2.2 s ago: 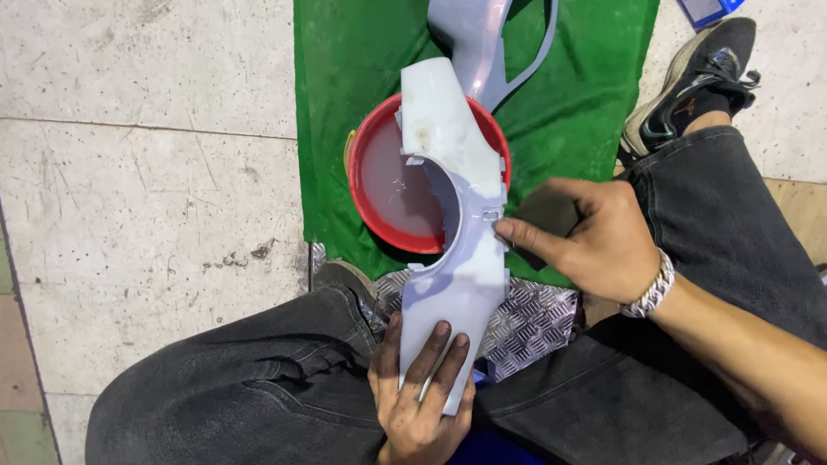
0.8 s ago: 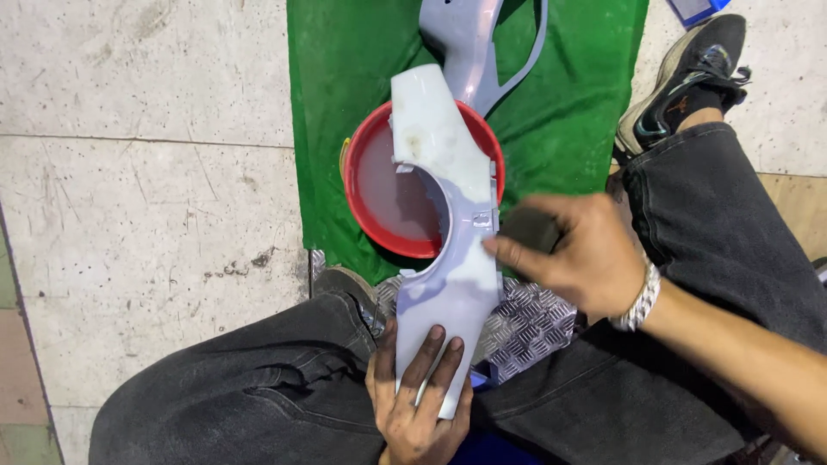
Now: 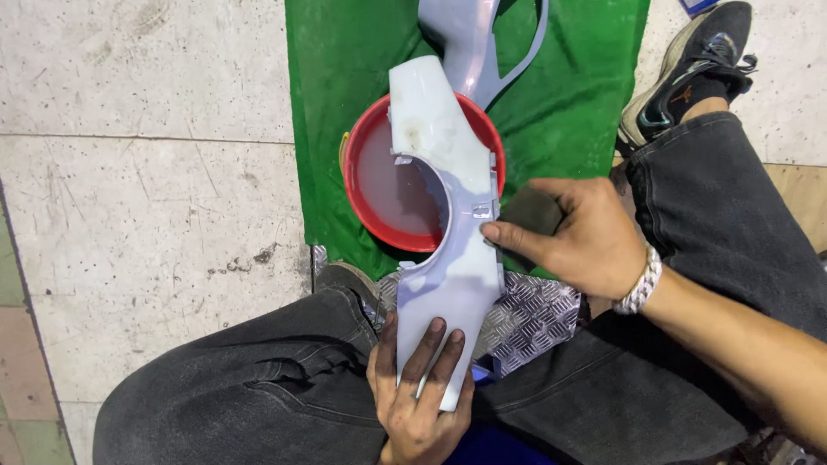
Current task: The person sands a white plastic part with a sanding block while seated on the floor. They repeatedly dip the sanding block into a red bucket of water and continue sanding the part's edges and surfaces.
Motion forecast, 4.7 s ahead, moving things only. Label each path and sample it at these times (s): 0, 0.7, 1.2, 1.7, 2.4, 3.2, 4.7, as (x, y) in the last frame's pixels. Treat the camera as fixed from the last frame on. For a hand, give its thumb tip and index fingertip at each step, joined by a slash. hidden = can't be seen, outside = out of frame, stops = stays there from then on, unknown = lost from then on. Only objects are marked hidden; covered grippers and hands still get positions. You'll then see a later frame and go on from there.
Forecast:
dark sandpaper block: (530, 213) (524, 236) (531, 226) (532, 216) (531, 226) (506, 215) (512, 234)
right hand: (484, 234)/(507, 234) (480, 257)/(520, 258) (485, 247)/(514, 245) (487, 232)/(508, 230) (485, 250)/(509, 243) (474, 196)/(497, 203) (474, 234)/(506, 234)

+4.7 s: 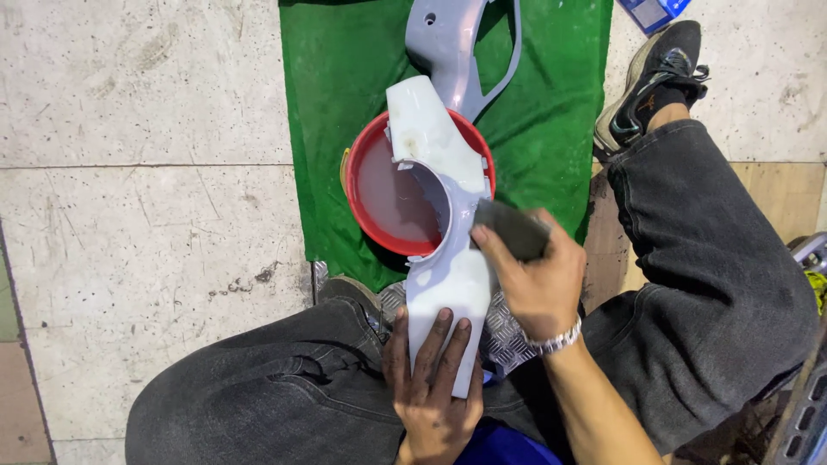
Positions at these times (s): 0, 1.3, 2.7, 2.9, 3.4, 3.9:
right hand: (475, 231)/(504, 230) (485, 215)/(507, 222) (491, 239)/(513, 247) (484, 213)/(507, 219) (476, 206)/(500, 213) (488, 220)/(509, 229)

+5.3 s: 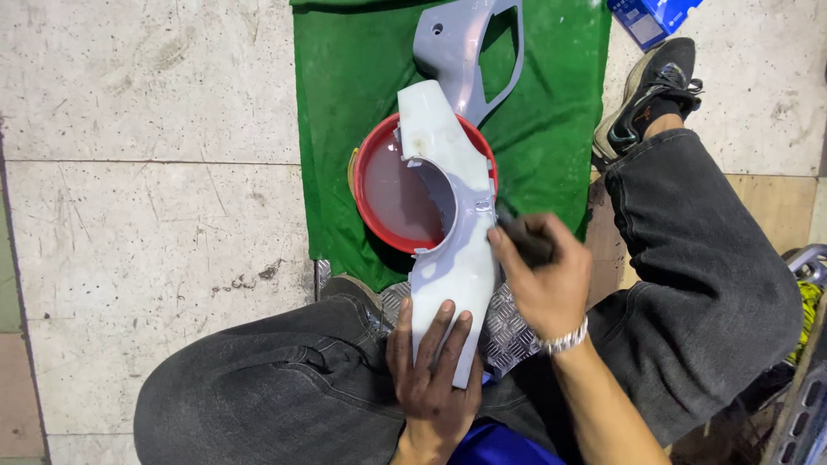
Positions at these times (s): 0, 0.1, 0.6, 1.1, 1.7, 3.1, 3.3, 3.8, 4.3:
dark sandpaper block: (521, 234) (519, 240) (519, 246) (510, 218) (515, 224) (516, 220) (517, 201) (523, 223) (509, 204)
right hand: (493, 232)/(515, 240) (491, 236)/(512, 244) (494, 233)/(512, 247) (490, 200)/(507, 213) (495, 213)/(513, 223) (488, 210)/(513, 220) (487, 194)/(512, 199) (494, 218)/(517, 230) (481, 196)/(506, 205)

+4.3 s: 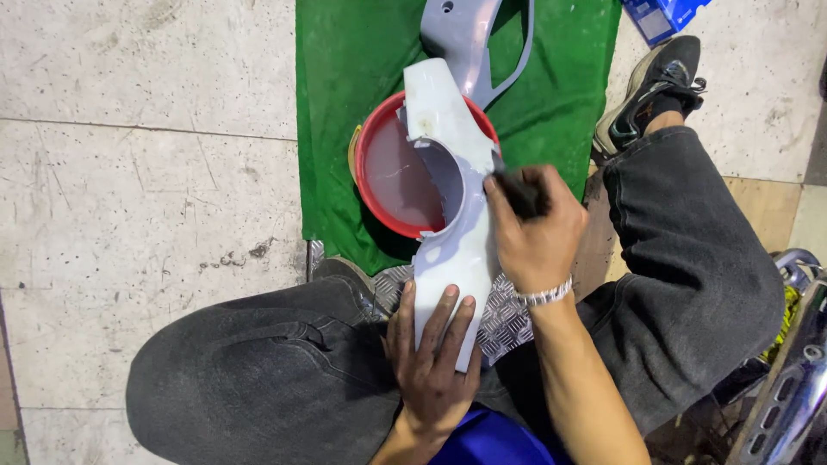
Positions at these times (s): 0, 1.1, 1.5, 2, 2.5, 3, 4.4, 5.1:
dark sandpaper block: (517, 189) (555, 148) (526, 189) (528, 213) (525, 179) (528, 200) (517, 137) (515, 184)
right hand: (489, 179)/(513, 189) (513, 145)/(539, 150) (496, 182)/(521, 192) (503, 204)/(522, 216) (496, 172)/(518, 182) (499, 193)/(525, 206) (492, 143)/(520, 147) (490, 176)/(506, 181)

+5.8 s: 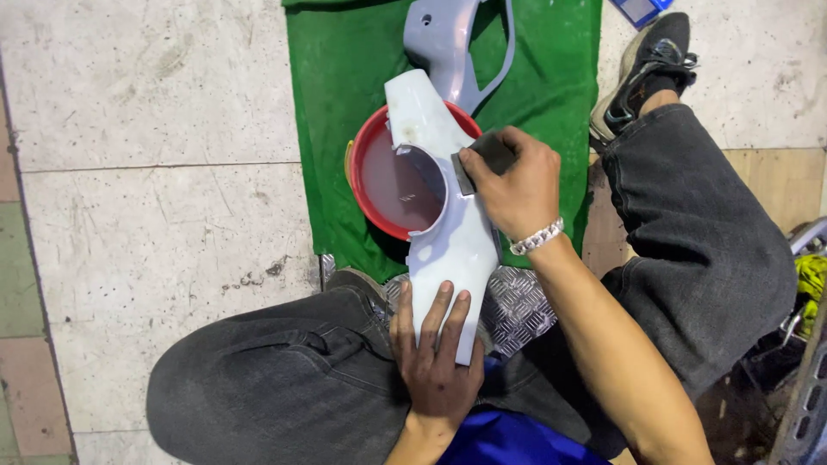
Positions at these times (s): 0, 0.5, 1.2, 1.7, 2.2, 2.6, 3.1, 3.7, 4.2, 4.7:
white plastic cover part: (457, 208) (459, 208) (457, 208) (461, 214) (456, 209) (456, 206) (453, 207) (463, 220) (433, 214) (425, 206)
dark sandpaper block: (482, 159) (495, 182) (535, 179) (408, 297) (383, 235) (365, 189) (412, 270) (430, 252) (396, 236) (397, 238)
left hand: (470, 327)/(466, 295) (472, 325)/(470, 296) (479, 326)/(468, 299) (397, 300)/(385, 289) (399, 170)/(396, 159) (366, 194)/(355, 168) (423, 261)/(397, 251) (435, 243)/(418, 245) (424, 274)/(414, 236) (424, 269)/(405, 239)
right hand: (464, 151)/(479, 151) (473, 169)/(491, 178) (547, 180)/(552, 178) (436, 344)/(451, 254) (451, 359)/(453, 294) (451, 368)/(504, 236) (450, 363)/(506, 247) (526, 283)/(516, 207) (461, 281)/(424, 233) (456, 312)/(418, 217)

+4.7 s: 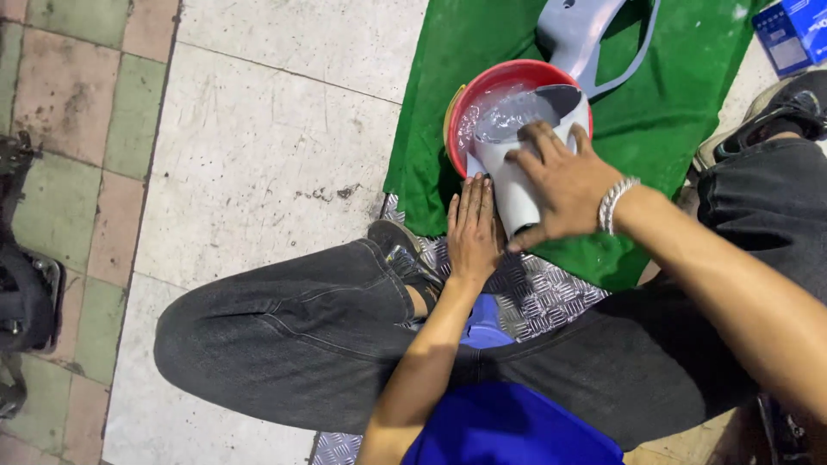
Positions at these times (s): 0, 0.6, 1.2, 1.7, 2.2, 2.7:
white plastic cover part: (523, 149) (512, 139) (503, 121) (520, 141) (535, 166) (529, 139)
dark sandpaper block: (479, 181) (479, 170) (476, 154) (482, 160) (485, 194) (479, 166)
left hand: (492, 220)/(488, 182) (492, 221)/(487, 173) (503, 192)/(481, 153) (480, 202)/(494, 164) (477, 235)/(494, 202) (465, 208)/(485, 168)
right hand: (515, 256)/(510, 161) (499, 227)/(515, 113) (487, 209)/(516, 102) (505, 248)/(554, 143) (532, 282)/(584, 166) (513, 230)/(565, 141)

